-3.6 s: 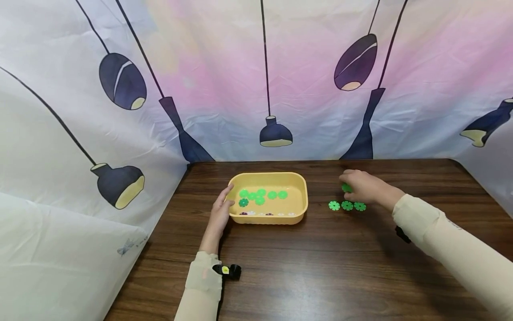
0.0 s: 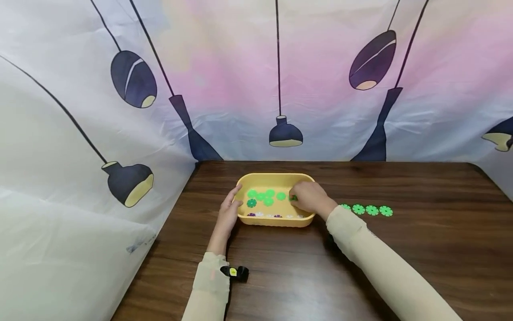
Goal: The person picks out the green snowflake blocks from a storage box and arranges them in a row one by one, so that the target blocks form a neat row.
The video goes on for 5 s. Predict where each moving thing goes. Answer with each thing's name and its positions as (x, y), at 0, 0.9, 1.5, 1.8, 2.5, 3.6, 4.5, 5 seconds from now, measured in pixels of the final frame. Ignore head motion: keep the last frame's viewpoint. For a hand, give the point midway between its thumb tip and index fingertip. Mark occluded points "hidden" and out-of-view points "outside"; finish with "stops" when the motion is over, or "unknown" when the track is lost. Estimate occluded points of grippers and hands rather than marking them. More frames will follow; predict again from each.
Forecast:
green snowflake block: (293, 197) (294, 198) (294, 193) (290, 196) (317, 192) (375, 193) (399, 204) (401, 209)
right hand: (289, 204) (284, 200) (282, 198) (278, 199) (306, 196) (363, 198) (386, 207) (390, 211)

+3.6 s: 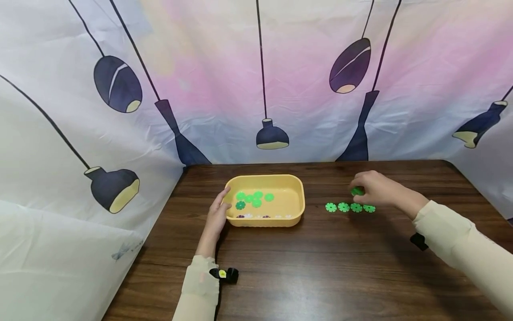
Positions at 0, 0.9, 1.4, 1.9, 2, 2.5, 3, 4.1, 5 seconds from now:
green snowflake block: (358, 191) (379, 200) (382, 205) stops
right hand: (346, 196) (368, 204) (372, 208) (371, 208) (370, 205) (298, 185) (263, 203) (265, 202) (268, 203)

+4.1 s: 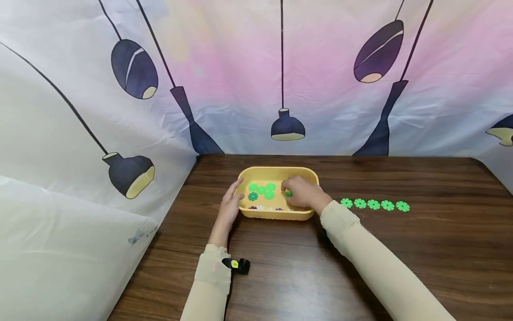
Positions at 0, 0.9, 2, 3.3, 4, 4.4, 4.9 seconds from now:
green snowflake block: (289, 193) (289, 192) (294, 187) (368, 186) (407, 199) (420, 204) (419, 205)
right hand: (278, 195) (282, 197) (281, 190) (354, 188) (392, 203) (405, 208) unknown

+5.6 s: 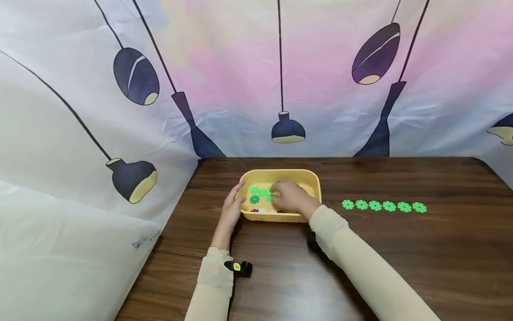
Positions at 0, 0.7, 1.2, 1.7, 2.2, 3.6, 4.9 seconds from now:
green snowflake block: (270, 197) (272, 201) (273, 201) (275, 199) (284, 196) (361, 208) hidden
right hand: (265, 200) (268, 205) (264, 204) (266, 199) (274, 197) (347, 213) (277, 185)

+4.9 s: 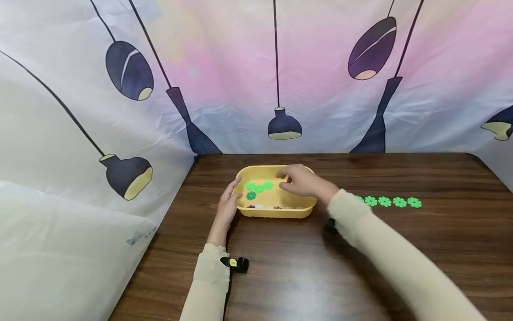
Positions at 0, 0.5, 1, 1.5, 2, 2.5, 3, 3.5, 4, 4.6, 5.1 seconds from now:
green snowflake block: (269, 185) (271, 189) (274, 196) (273, 192) (282, 193) (297, 193) (313, 190) (336, 195) (359, 201) (367, 210) (366, 210)
right hand: (273, 182) (273, 195) (268, 201) (265, 196) (274, 198) (288, 197) (305, 195) (329, 199) (349, 204) (360, 214) (355, 214)

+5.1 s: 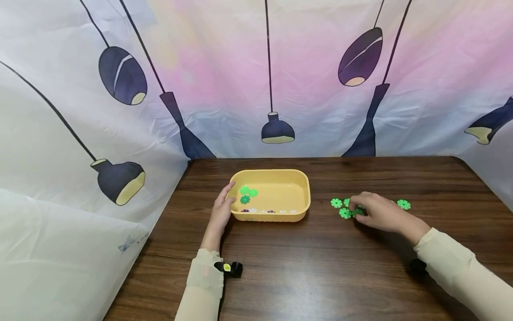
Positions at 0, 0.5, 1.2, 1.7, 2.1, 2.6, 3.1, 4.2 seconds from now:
green snowflake block: (253, 193) (253, 193) (255, 196) (259, 198) (260, 199) (265, 200) (275, 199) (308, 189)
right hand: (347, 216) (276, 195) (254, 205) (252, 201) (254, 204) (259, 203) (266, 200) (300, 189)

